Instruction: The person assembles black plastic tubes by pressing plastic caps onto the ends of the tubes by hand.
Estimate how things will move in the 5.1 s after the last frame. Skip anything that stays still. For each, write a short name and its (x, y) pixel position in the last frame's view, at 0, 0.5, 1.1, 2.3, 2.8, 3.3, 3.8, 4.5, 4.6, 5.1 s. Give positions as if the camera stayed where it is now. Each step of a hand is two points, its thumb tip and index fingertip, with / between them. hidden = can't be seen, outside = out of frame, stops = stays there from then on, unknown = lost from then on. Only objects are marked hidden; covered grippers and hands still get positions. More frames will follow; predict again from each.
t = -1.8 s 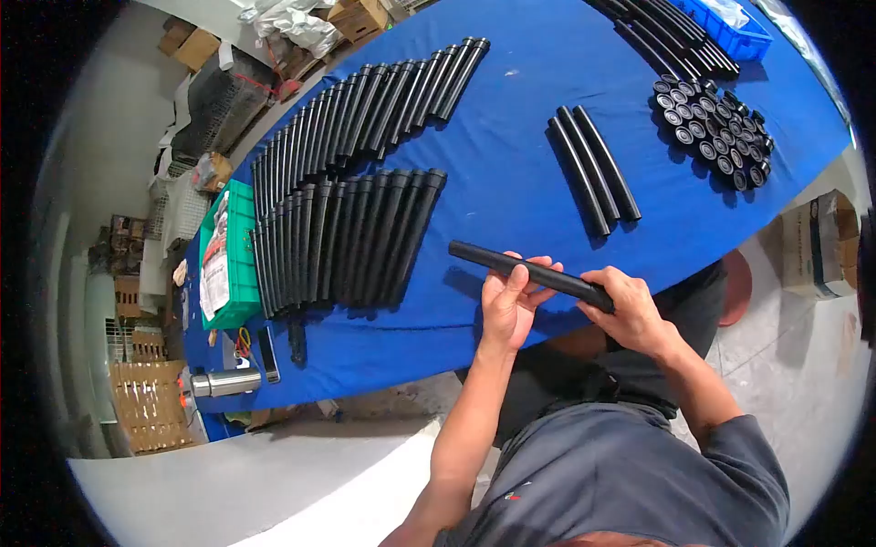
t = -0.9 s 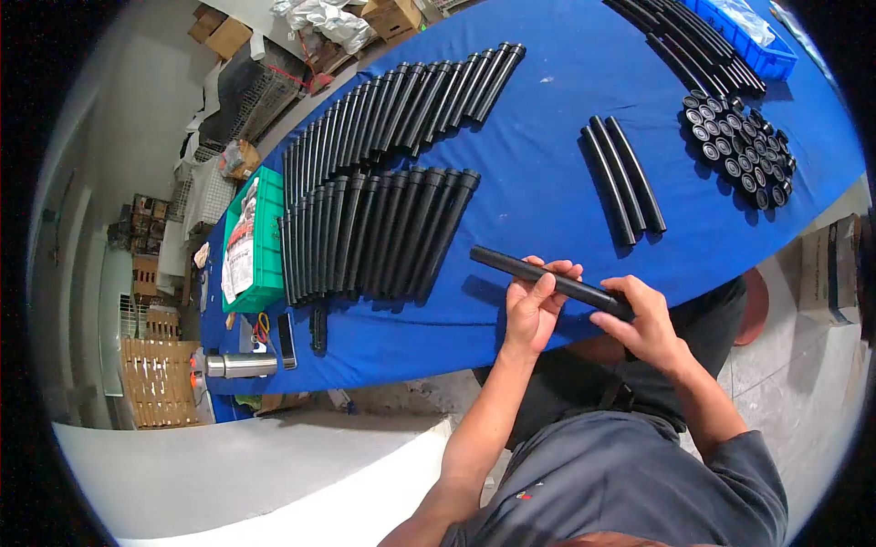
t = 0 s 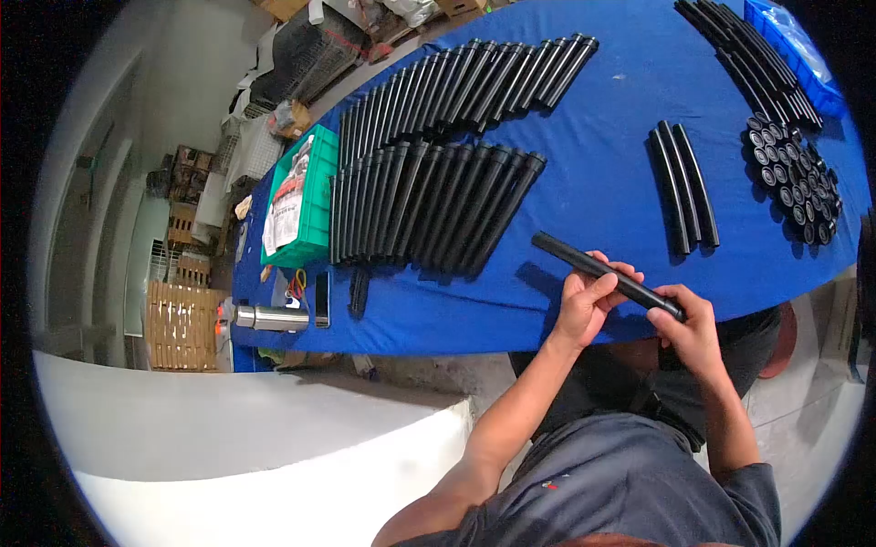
black plastic tube with cap: (612, 275) (612, 277) (616, 275) (620, 278) (633, 282) (502, 223) (418, 186) hidden hidden hidden
black plastic tube: (675, 190) (675, 190) (675, 190) (675, 190) (675, 190) (675, 190) (675, 190) (675, 190) (675, 190) (643, 195)
left hand: (611, 276)/(607, 258) (616, 274)/(608, 258) (618, 278)/(613, 260) (619, 274)/(615, 258) (627, 315)/(633, 288) (495, 244)/(488, 224) (430, 186)/(414, 175) (550, 195)/(547, 175) (627, 222)/(628, 193) (643, 208)/(637, 179)
right hand: (651, 319)/(656, 304) (653, 319)/(657, 287) (658, 324)/(662, 295) (660, 316)/(667, 289) (679, 311)/(675, 295) (657, 287)/(652, 283) (660, 290)/(659, 283) (660, 301)/(660, 298) (662, 304)/(663, 302) (687, 293)/(689, 288)

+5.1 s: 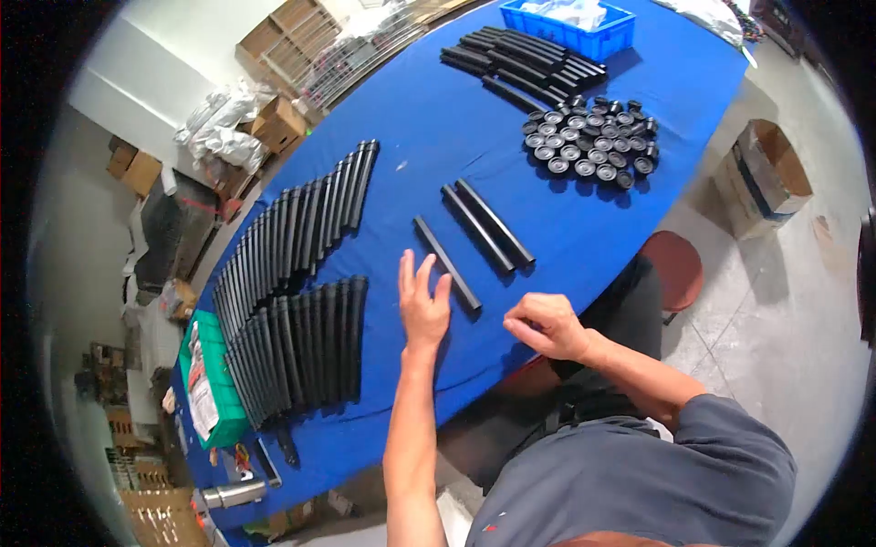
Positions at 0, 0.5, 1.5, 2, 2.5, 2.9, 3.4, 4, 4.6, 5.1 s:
black plastic tube: (448, 263) (436, 272) (435, 293) (453, 353) (481, 387) (482, 375) (425, 378) (472, 379) (483, 374) (479, 369)
left hand: (447, 276)/(431, 256) (447, 279)/(429, 265) (458, 290)/(442, 288) (450, 373)/(449, 356) (474, 398)/(464, 378) (474, 388)/(461, 368) (410, 388)/(409, 370) (463, 387)/(457, 368) (469, 390)/(464, 364) (465, 384)/(456, 370)
right hand: (511, 323)/(512, 317) (560, 175)/(560, 167) (534, 327)/(536, 297) (494, 388)/(486, 364) (498, 398)/(479, 368) (493, 383)/(485, 354) (496, 403)/(475, 359) (495, 387)/(479, 356) (493, 386)/(495, 363) (493, 376)/(494, 354)

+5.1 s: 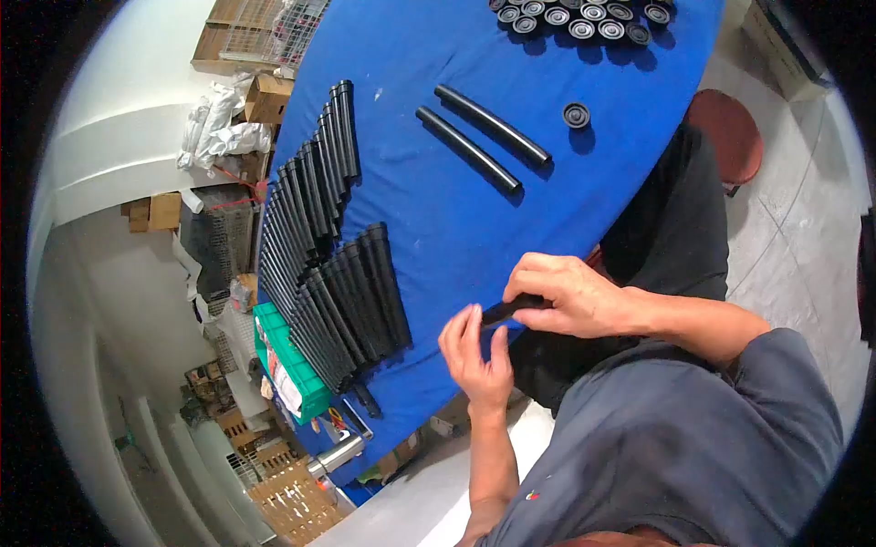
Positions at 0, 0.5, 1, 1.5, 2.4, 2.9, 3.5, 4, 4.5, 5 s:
black plastic tube: (506, 309) (462, 297) (450, 282) (447, 281) (452, 272) (453, 279) (460, 279) (460, 283) (471, 278) (468, 279)
round black plastic cap: (576, 116) (576, 116) (542, 233) (524, 246) (526, 243) (524, 253) (536, 251) (530, 262) (550, 258) (534, 266)
left hand: (496, 326)/(481, 314) (489, 291)/(475, 270) (485, 272)/(466, 258) (481, 268)/(466, 257) (472, 263)/(465, 250) (476, 271)/(467, 258) (474, 280)/(464, 265) (475, 277)/(463, 261) (479, 281)/(470, 263) (477, 278)/(471, 262)
right hand: (518, 320)/(516, 293) (542, 193)/(529, 152) (549, 247)/(540, 219) (525, 260)/(511, 234) (525, 264)/(516, 234) (512, 272)/(501, 243) (524, 276)/(516, 250) (521, 277)/(508, 254) (538, 277)/(527, 251) (527, 273)/(511, 253)

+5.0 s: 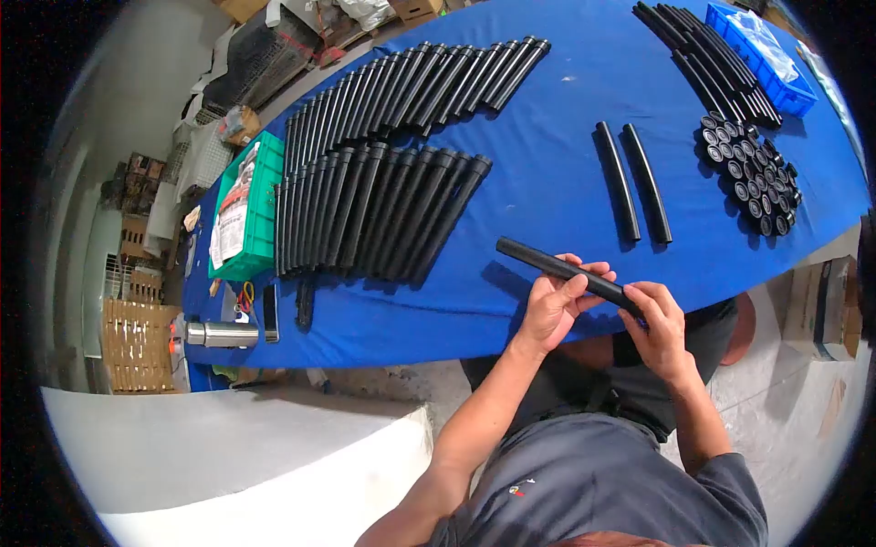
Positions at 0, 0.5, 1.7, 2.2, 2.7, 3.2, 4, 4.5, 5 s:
black plastic tube: (571, 273) (578, 277) (610, 280) (551, 124) (468, 75) (465, 73) hidden hidden hidden
round black plastic cap: (635, 304) (651, 304) (681, 306) (595, 93) (495, 45) (491, 43) hidden hidden hidden
left hand: (580, 278)/(579, 263) (582, 279)/(580, 264) (547, 268)/(503, 234) (551, 144)/(540, 119) (475, 78)/(466, 70) (468, 77)/(457, 68) (625, 191)/(619, 166) (623, 189)/(617, 167) (614, 187)/(617, 175)
right hand: (624, 305)/(631, 282) (629, 315)/(632, 290) (662, 305)/(657, 295) (702, 198)/(699, 200) (700, 203)/(701, 205) (700, 205)/(700, 206) (700, 206)/(700, 206) (716, 172)/(717, 157) (715, 207)/(724, 177)

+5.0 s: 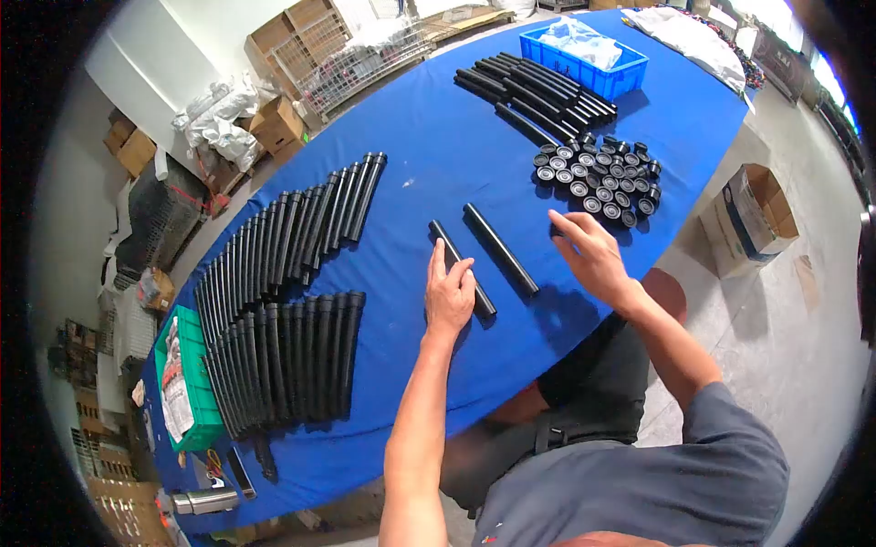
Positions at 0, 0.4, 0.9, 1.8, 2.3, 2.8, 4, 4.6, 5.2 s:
black plastic tube: (464, 268) (460, 273) (464, 346) (503, 366) (500, 357) (461, 358) (499, 357) (498, 352) (442, 345)
round black plastic cap: (560, 227) (584, 267) stops
left hand: (468, 270)/(468, 258) (467, 274)/(469, 259) (482, 345)/(469, 333) (485, 384)/(479, 364) (487, 371)/(478, 354) (479, 360)/(467, 345) (485, 372)/(478, 354) (506, 392)/(501, 385) (465, 343)/(462, 329)
right hand: (558, 243)/(555, 213) (586, 287)/(587, 251) (507, 387)/(500, 351) (525, 371)/(505, 350) (521, 365)/(507, 345) (520, 375)/(506, 319) (519, 369)/(507, 342) (516, 361)/(510, 340) (581, 284)/(582, 274)

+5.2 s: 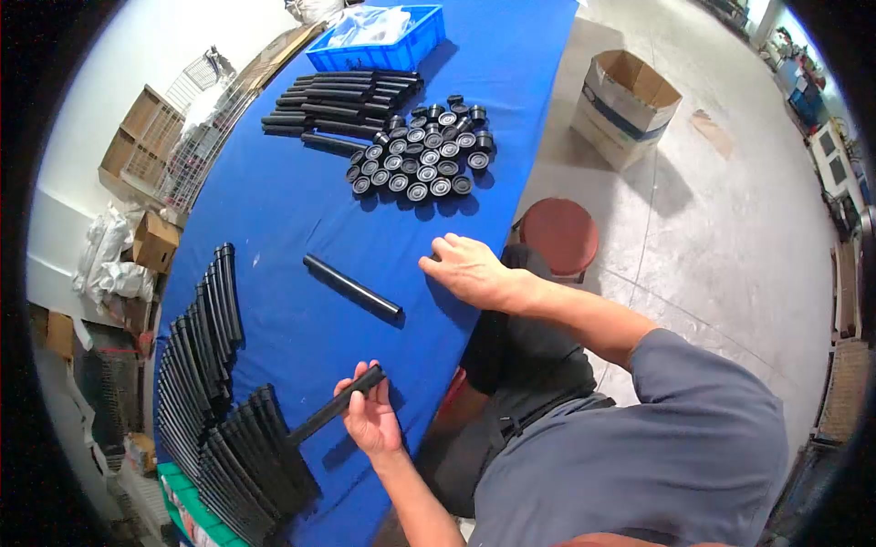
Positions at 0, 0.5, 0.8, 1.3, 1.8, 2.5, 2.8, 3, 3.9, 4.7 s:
round black plastic cap: (439, 252) (388, 364) (389, 364) (389, 365) (399, 374) (390, 374) (394, 371) (395, 371) (402, 382) (404, 381)
left hand: (356, 393)/(347, 381) (360, 391)/(343, 383) (364, 387)/(347, 380) (366, 382)/(350, 376) (342, 408)/(335, 396) (341, 407)/(333, 401) (344, 409)/(334, 403) (344, 407)/(336, 399) (351, 405)/(344, 400) (359, 405)/(345, 398)
right hand: (439, 277)/(435, 267) (391, 378)/(378, 357) (392, 378)/(378, 360) (390, 376)/(376, 357) (402, 391)/(385, 366) (385, 394)/(372, 365) (386, 389)/(382, 373) (387, 391)/(382, 373) (400, 399)/(384, 379) (397, 398)/(389, 378)

